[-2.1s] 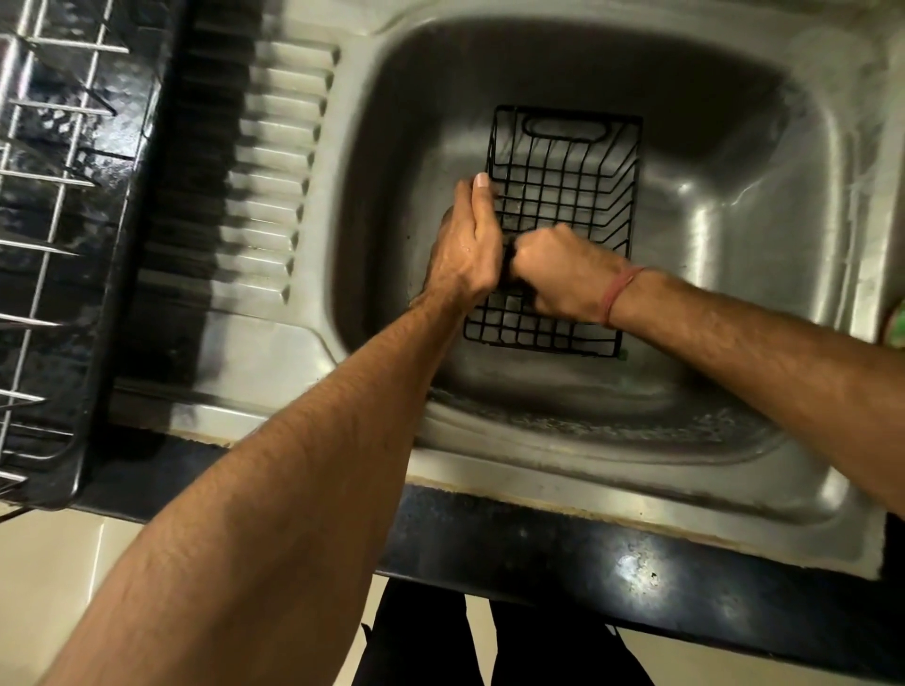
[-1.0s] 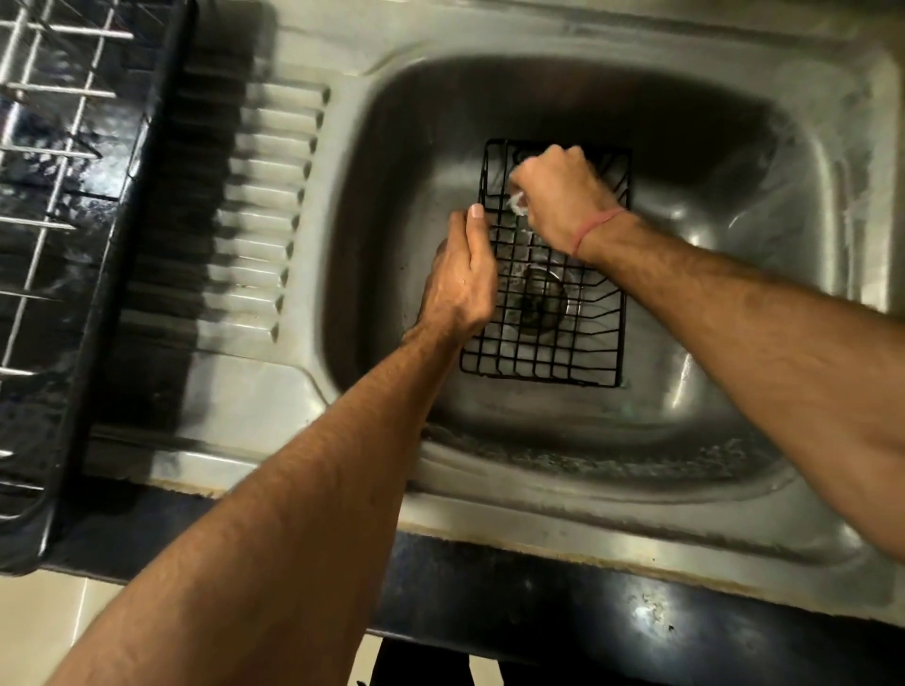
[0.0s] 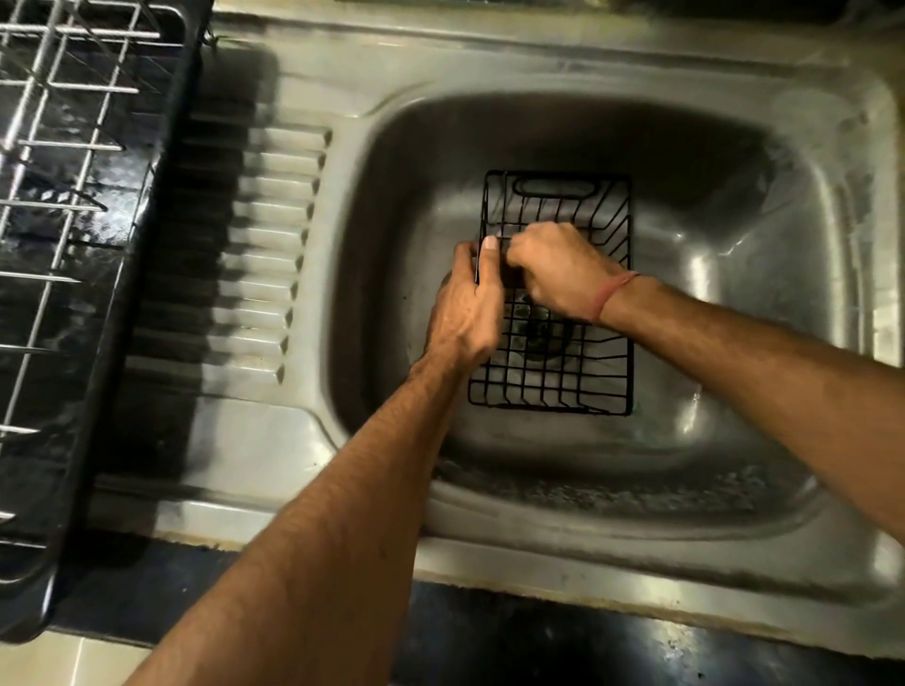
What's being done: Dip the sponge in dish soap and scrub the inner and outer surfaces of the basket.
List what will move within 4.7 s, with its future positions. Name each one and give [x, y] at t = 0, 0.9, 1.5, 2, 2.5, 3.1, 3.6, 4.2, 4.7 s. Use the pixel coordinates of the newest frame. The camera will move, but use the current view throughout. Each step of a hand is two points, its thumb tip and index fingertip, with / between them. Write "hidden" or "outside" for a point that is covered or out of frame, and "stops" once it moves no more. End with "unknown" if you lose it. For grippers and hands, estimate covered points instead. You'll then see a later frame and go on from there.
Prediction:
small green soapy sponge: [512, 272] [542, 235] [543, 254] [542, 299] [536, 338] [513, 376] [558, 325] [564, 250] [555, 239]
right hand: [535, 273]/[517, 279] [571, 237]/[549, 228] [548, 250]/[542, 241] [551, 302]/[541, 293] [550, 335]/[535, 327] [525, 375]/[508, 368] [559, 329]/[556, 317] [573, 250]/[561, 237] [564, 236]/[553, 232]

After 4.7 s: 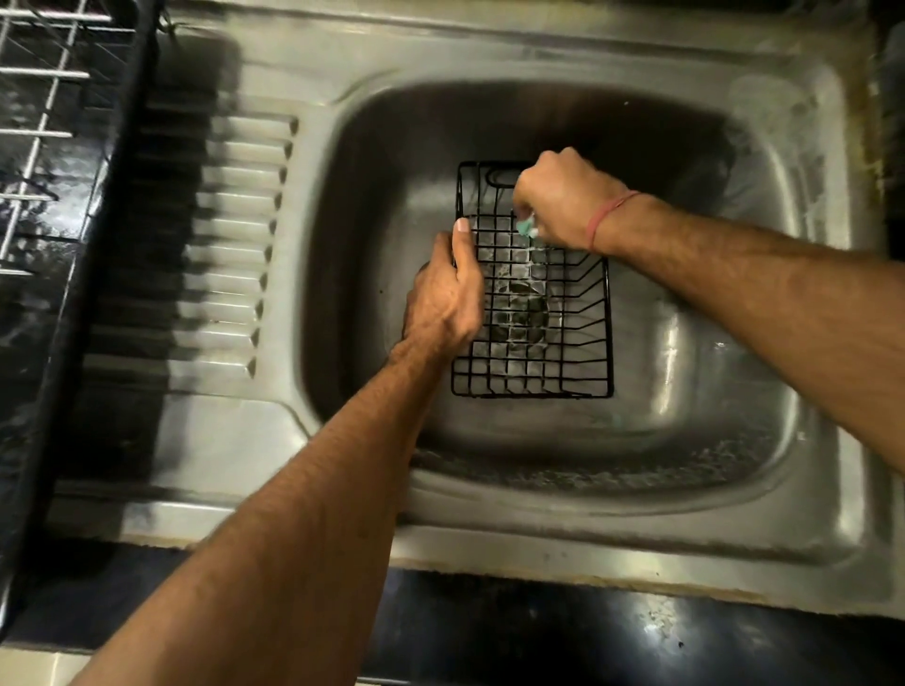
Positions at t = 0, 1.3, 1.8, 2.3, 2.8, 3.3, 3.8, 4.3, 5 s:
black wire basket: [533, 279] [532, 278] [532, 280] [532, 280] [532, 281] [532, 280] [534, 287] [512, 273] [515, 272]
small green soapy sponge: [527, 226] [531, 326] [554, 224] [556, 233] [557, 250] [557, 347] [542, 347] [534, 358] [546, 295]
left hand: [460, 219]/[471, 247] [461, 217]/[469, 245] [467, 237]/[455, 229] [468, 240]/[463, 238] [467, 235]/[462, 242] [465, 232]/[457, 233] [471, 252]/[468, 241] [465, 278]/[448, 238] [455, 304]/[445, 239]
right hand: [536, 224]/[526, 220] [540, 337]/[528, 336] [561, 211]/[556, 215] [561, 221]/[553, 222] [563, 240]/[554, 242] [567, 339]/[562, 345] [543, 346]/[542, 343] [536, 356]/[524, 356] [559, 291]/[552, 298]

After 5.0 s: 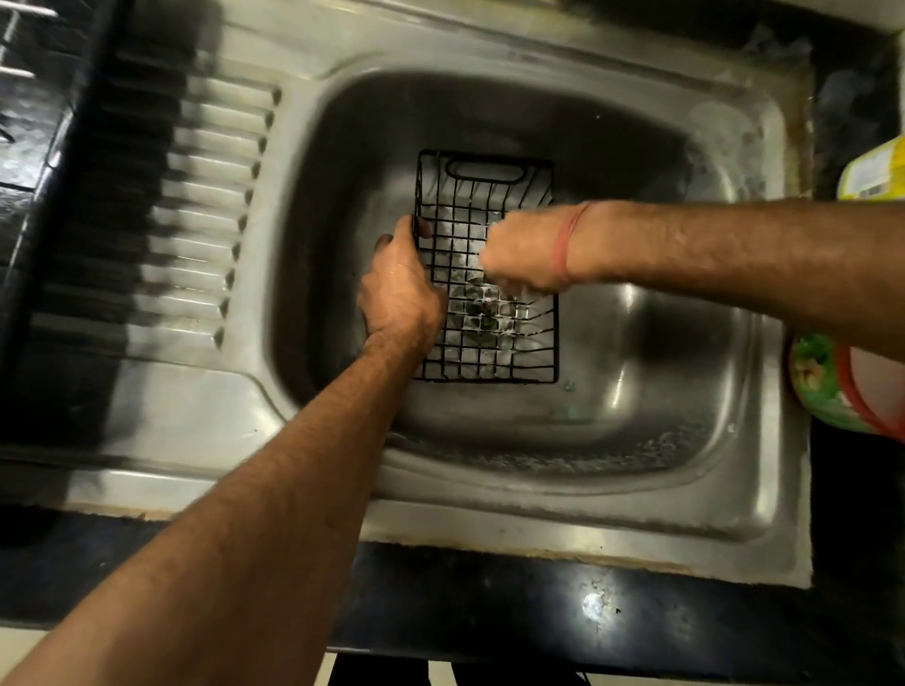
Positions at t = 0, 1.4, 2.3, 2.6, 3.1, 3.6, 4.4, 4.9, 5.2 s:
black wire basket: [486, 266] [490, 269] [495, 275] [495, 277] [505, 284] [507, 278] stops
small green soapy sponge: [515, 290] [505, 370] [522, 297] [525, 225] [550, 234] [550, 316] [525, 389] [492, 371] [507, 379]
left hand: [426, 292]/[421, 228] [430, 292]/[426, 230] [436, 295]/[436, 236] [439, 297]/[438, 238] [440, 305]/[444, 239] [439, 307]/[445, 239] [445, 302]/[445, 237] stops
right hand: [527, 287]/[521, 292] [509, 376]/[509, 372] [534, 295]/[530, 302] [526, 202]/[530, 210] [557, 236]/[545, 237] [545, 314]/[529, 314] [540, 377]/[513, 373] [500, 370]/[490, 357] [508, 372]/[499, 361]

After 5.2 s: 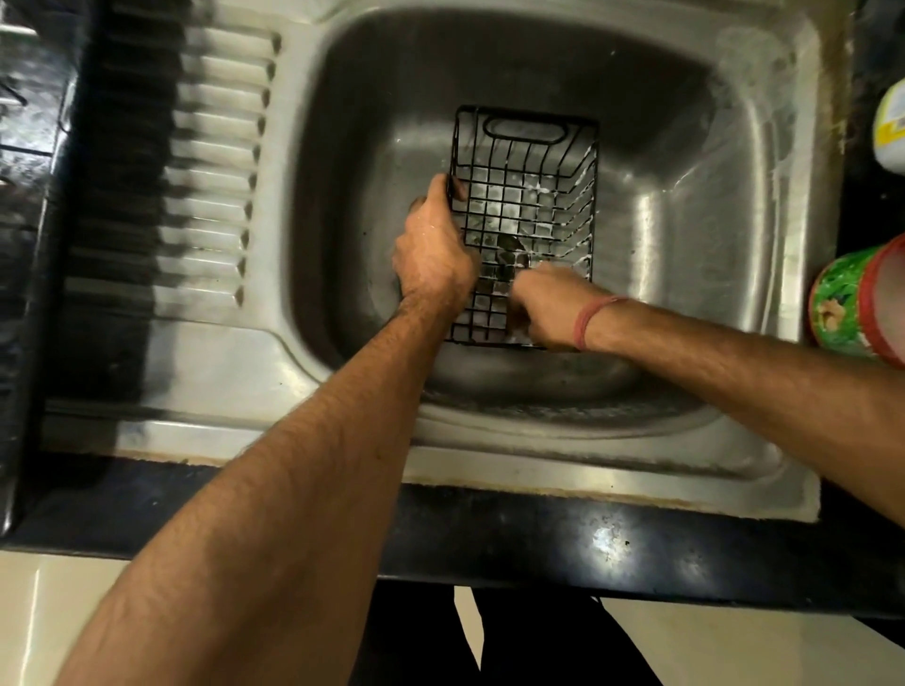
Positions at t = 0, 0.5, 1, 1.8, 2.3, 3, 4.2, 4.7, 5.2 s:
black wire basket: [522, 229] [520, 230] [521, 230] [524, 238] [519, 244] stops
small green soapy sponge: [520, 334] [511, 331] [506, 326] [475, 224] [465, 185] [476, 174] [470, 160] [476, 204] [465, 234]
left hand: [461, 258]/[459, 192] [468, 255]/[461, 195] [466, 254]/[462, 195] [454, 185]/[467, 182] [447, 181]/[473, 203] [447, 183]/[473, 202] [448, 187]/[473, 203] [447, 184]/[475, 207] [447, 181]/[472, 227]
right hand: [522, 326]/[513, 316] [521, 321]/[514, 313] [511, 324]/[505, 317] [472, 244]/[464, 222] [464, 191]/[462, 170] [474, 185]/[471, 171] [474, 165]/[477, 153] [492, 211]/[484, 200] [466, 235]/[461, 225]

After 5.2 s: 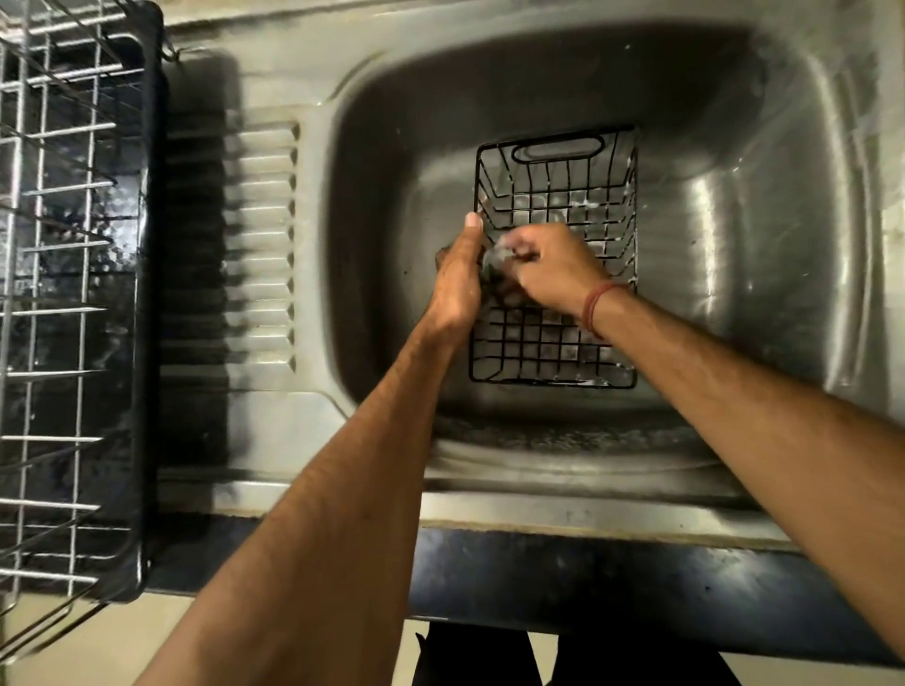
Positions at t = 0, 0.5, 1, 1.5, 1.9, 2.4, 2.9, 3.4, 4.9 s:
black wire basket: [554, 260] [549, 262] [548, 258] [555, 262] [554, 268] [554, 269] [557, 279] stops
small green soapy sponge: [498, 260] [485, 266] [487, 322] [490, 370] [500, 369] [500, 375] [533, 375] [513, 179] [503, 203]
left hand: [470, 215]/[506, 250] [467, 223]/[506, 256] [469, 224]/[489, 214] [480, 229]/[491, 221] [480, 222]/[493, 214] [477, 219]/[488, 215] [480, 212]/[493, 223] [497, 264]/[480, 199] [510, 250]/[476, 186]
right hand: [499, 262]/[493, 252] [485, 270]/[478, 261] [502, 322]/[493, 317] [495, 381]/[481, 369] [519, 367]/[502, 364] [506, 384]/[495, 384] [552, 371]/[539, 369] [499, 188]/[501, 184] [494, 212]/[497, 219]

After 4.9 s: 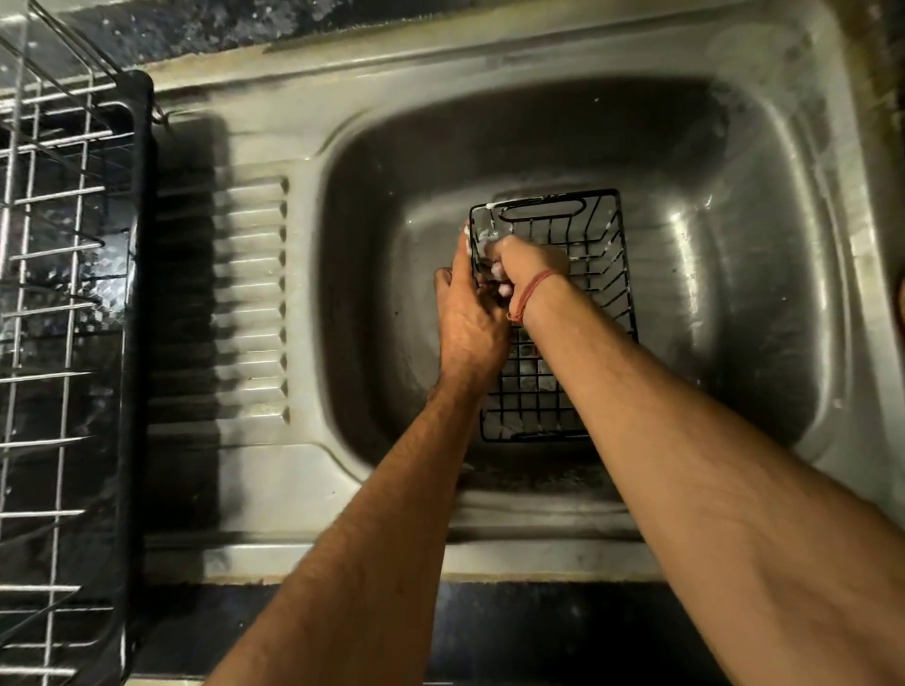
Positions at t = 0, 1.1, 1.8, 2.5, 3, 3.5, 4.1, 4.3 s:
black wire basket: [554, 315] [549, 316] [555, 318] [556, 318] [556, 319] [556, 320] [541, 249] [536, 247]
small green soapy sponge: [491, 240] [523, 208] [566, 248] [538, 226] [520, 238] [607, 232] [653, 148] [662, 164]
left hand: [501, 286]/[463, 226] [490, 293]/[462, 229] [485, 308]/[460, 227] [500, 293]/[465, 223] [497, 289]/[467, 223] [488, 303]/[475, 241] [471, 250]/[468, 204] [480, 235]/[456, 239]
right hand: [482, 249]/[485, 256] [511, 212]/[501, 213] [565, 244]/[568, 238] [565, 244]/[567, 236] [527, 242]/[545, 249] [611, 235]/[601, 220] [659, 166]/[665, 134] [656, 181]/[670, 149]

